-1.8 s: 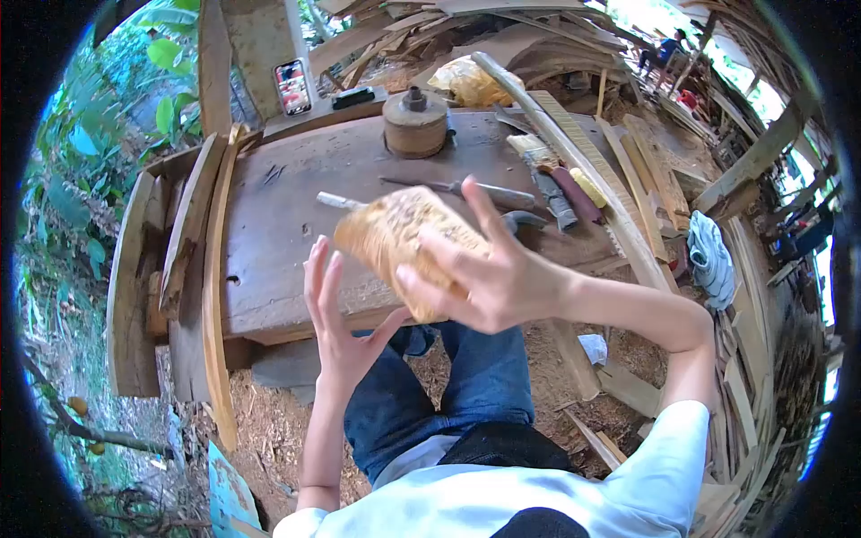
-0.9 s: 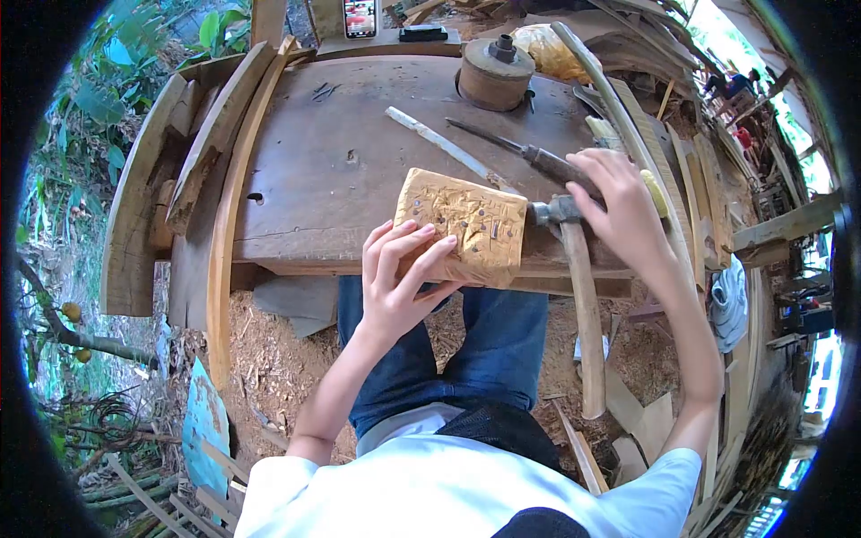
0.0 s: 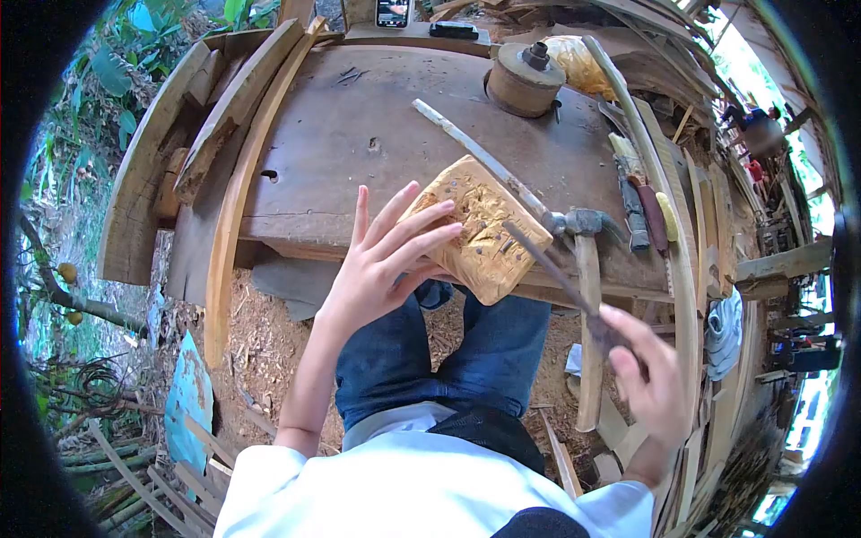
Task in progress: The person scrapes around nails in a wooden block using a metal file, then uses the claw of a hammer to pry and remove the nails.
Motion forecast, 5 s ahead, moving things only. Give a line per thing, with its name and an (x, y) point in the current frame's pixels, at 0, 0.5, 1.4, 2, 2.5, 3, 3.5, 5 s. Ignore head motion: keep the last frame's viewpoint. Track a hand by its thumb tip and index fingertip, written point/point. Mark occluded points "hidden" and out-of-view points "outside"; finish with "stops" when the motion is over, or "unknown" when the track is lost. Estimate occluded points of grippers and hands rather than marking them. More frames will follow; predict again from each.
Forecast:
metal file with dark wooden handle: (587, 312) (583, 333) (580, 337) (571, 347) (556, 368) (550, 372) (549, 367) (551, 356)
left hand: (436, 274)/(455, 226) (495, 293)/(493, 251) (494, 301)/(456, 178) (512, 295)/(495, 215) (504, 292)/(479, 219) (504, 289)/(479, 221) (502, 287)/(477, 217) (504, 289)/(467, 222)
right hand: (613, 354)/(608, 314) (618, 349)/(591, 320) (614, 371)/(587, 330) (596, 381)/(568, 341) (570, 393)/(542, 355) (565, 393)/(536, 360) (569, 387)/(538, 357) (564, 395)/(551, 346)

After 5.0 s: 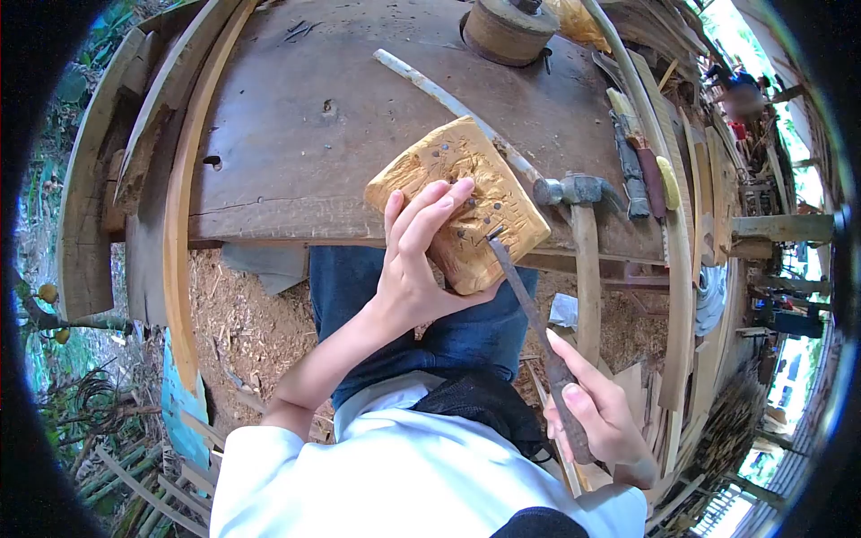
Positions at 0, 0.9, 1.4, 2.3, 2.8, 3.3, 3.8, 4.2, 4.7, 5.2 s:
wooden block with nails: (460, 202) (459, 202) (458, 201) (466, 200) (468, 195) (468, 196) (472, 199) (478, 211) (479, 213) (474, 223)
metal file with dark wooden handle: (549, 350) (558, 344) (547, 347) (567, 322) (556, 300) (556, 308) (561, 311) (644, 204) (630, 154) (593, 212)
left hand: (493, 270)/(450, 205) (491, 265)/(451, 200) (491, 265)/(454, 204) (490, 282)/(449, 194) (494, 275)/(423, 160) (495, 276)/(418, 162) (488, 281)/(434, 163) (461, 291)/(459, 190) (461, 293)/(462, 205) (436, 293)/(458, 203)
right hand: (564, 391)/(549, 336) (578, 389)/(563, 333) (558, 392)/(546, 335) (565, 347)/(565, 324) (543, 309)/(559, 318) (544, 302)/(555, 328) (550, 317)/(563, 329) (647, 228)/(656, 214) (629, 163)/(639, 150) (612, 235)/(608, 208)

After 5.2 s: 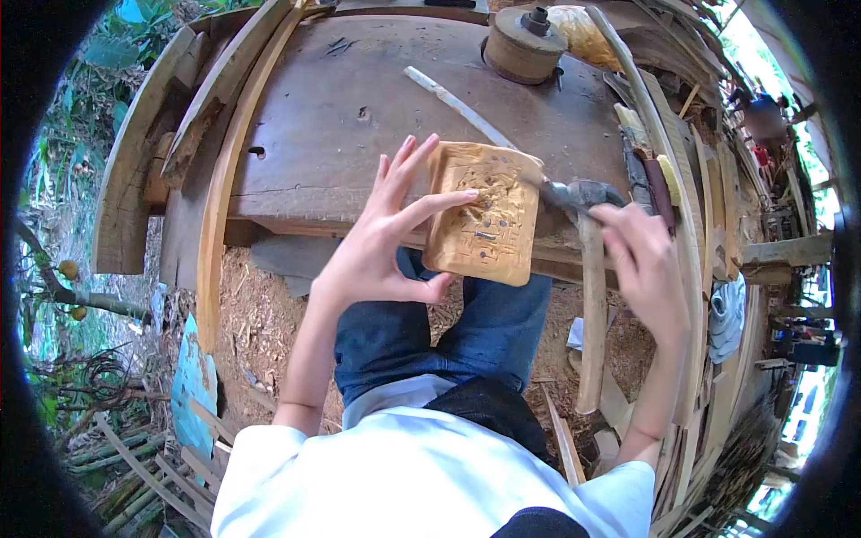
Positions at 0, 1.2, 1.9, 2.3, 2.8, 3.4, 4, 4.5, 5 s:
wooden block with nails: (483, 213) (457, 211) (458, 203) (453, 190) (454, 190) (458, 192) (462, 194) (473, 214) (476, 204)
metal file with dark wooden handle: (592, 207) (537, 219) (531, 228) (528, 220) (525, 225) (547, 233) (614, 168) (544, 229) (637, 196)
left hand: (447, 276)/(468, 192) (441, 270)/(386, 153) (462, 266)/(408, 145) (459, 249)/(397, 138) (462, 249)/(397, 138) (453, 218)/(433, 148) (452, 210)/(441, 169) (449, 208)/(462, 168) (458, 171)/(445, 161)
right hand: (611, 229)/(606, 204) (543, 237)/(521, 210) (535, 249)/(515, 210) (521, 230)/(531, 225) (518, 232)/(532, 235) (542, 239)/(555, 243) (612, 173)/(618, 182) (543, 237)/(557, 239) (626, 204)/(627, 195)

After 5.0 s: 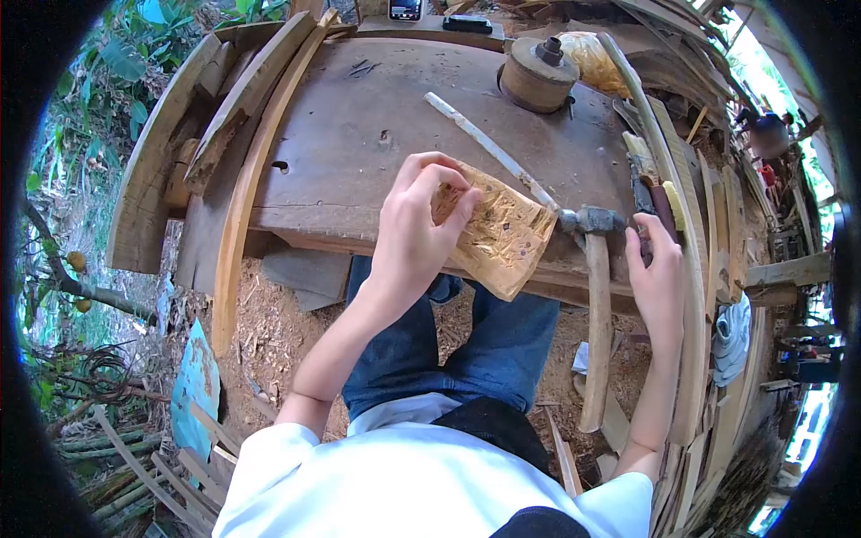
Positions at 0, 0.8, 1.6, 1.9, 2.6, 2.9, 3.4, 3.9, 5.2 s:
wooden block with nails: (491, 229) (476, 218) (470, 213) (464, 211) (464, 211) (464, 211) (470, 214) (466, 206) (467, 176)
metal file with dark wooden handle: (642, 222) (644, 199) (555, 298) (547, 349) (558, 340) (531, 344) (591, 280) (580, 273) (532, 201)
left hand: (475, 197)/(463, 187) (459, 170)/(444, 160) (471, 276)/(423, 143) (509, 321)/(556, 291) (511, 297)/(530, 280) (500, 287)/(502, 237) (497, 275)/(437, 184) (489, 284)/(418, 169) (492, 254)/(421, 174)
right hand: (631, 230)/(633, 221) (638, 211)/(649, 193) (574, 335)/(549, 276) (540, 402)/(509, 385) (591, 445)/(581, 391) (586, 449)/(551, 435) (603, 370)/(601, 350) (635, 362)/(597, 345) (580, 224)/(567, 257)

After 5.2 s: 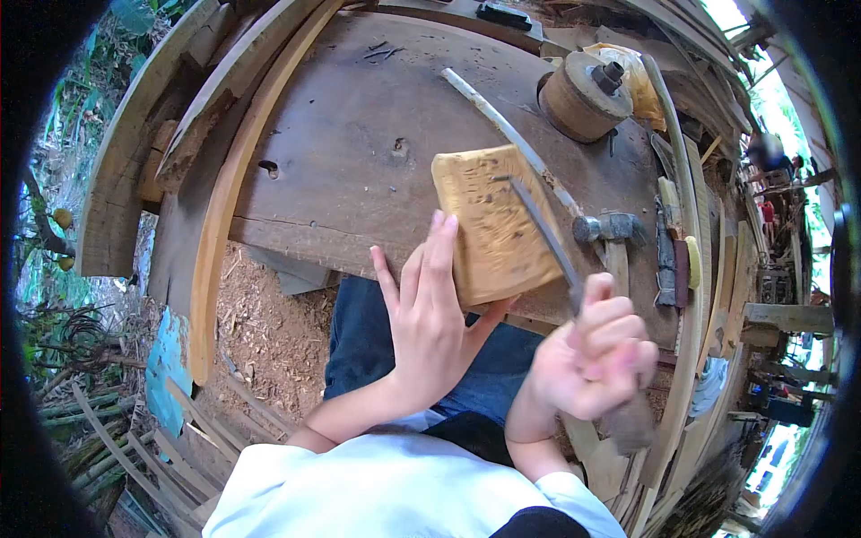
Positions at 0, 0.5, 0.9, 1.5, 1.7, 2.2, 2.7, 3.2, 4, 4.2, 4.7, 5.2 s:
wooden block with nails: (498, 223) (519, 220) (510, 270) (509, 269) (510, 270) (515, 272) (516, 270) (519, 274) (511, 275) stops
metal file with dark wooden handle: (579, 293) (589, 298) (625, 361) (614, 345) (608, 348) (620, 348) (609, 343) (642, 368) (589, 377) (586, 371) (591, 363) (593, 360)
left hand: (506, 307)/(444, 218) (521, 207)/(490, 139) (518, 264)/(511, 188) (528, 248)/(502, 197) (524, 246)/(505, 195) (531, 248)/(507, 193) (540, 252)/(503, 184) (530, 239)/(509, 175) unknown
right hand: (626, 342)/(599, 363) (626, 343)/(599, 364) (662, 384)/(636, 403) (664, 381)/(634, 406) (652, 386)/(621, 410) (667, 379)/(640, 407) (651, 395)/(615, 420) (672, 443)/(626, 445) (617, 427)/(593, 421) (620, 423)/(593, 421) (629, 410)/(601, 415) (632, 402)/(607, 414)

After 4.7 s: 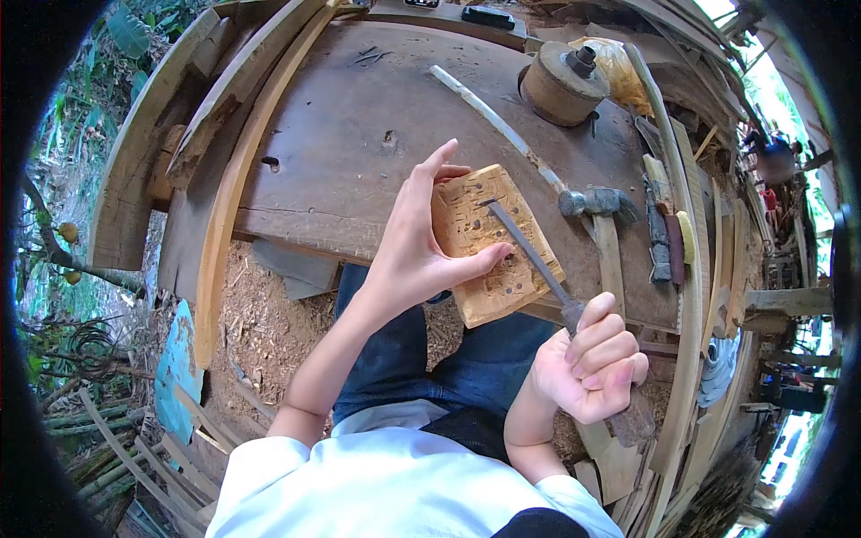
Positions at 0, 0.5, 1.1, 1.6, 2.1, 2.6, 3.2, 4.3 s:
metal file with dark wooden handle: (572, 311) (574, 307) (576, 299) (571, 306) (699, 378) (658, 270) (647, 272) (637, 270)
claw hammer with wooden handle: (611, 274) (611, 274) (611, 274) (611, 274) (611, 274) (611, 274) (611, 274) (628, 322)
right hand: (623, 368)/(595, 379) (625, 358)/(601, 376) (633, 350)/(608, 370) (629, 359)/(599, 376) (707, 459)/(688, 452) (644, 291)/(662, 281) (651, 303)/(644, 276) (625, 432)/(652, 377)

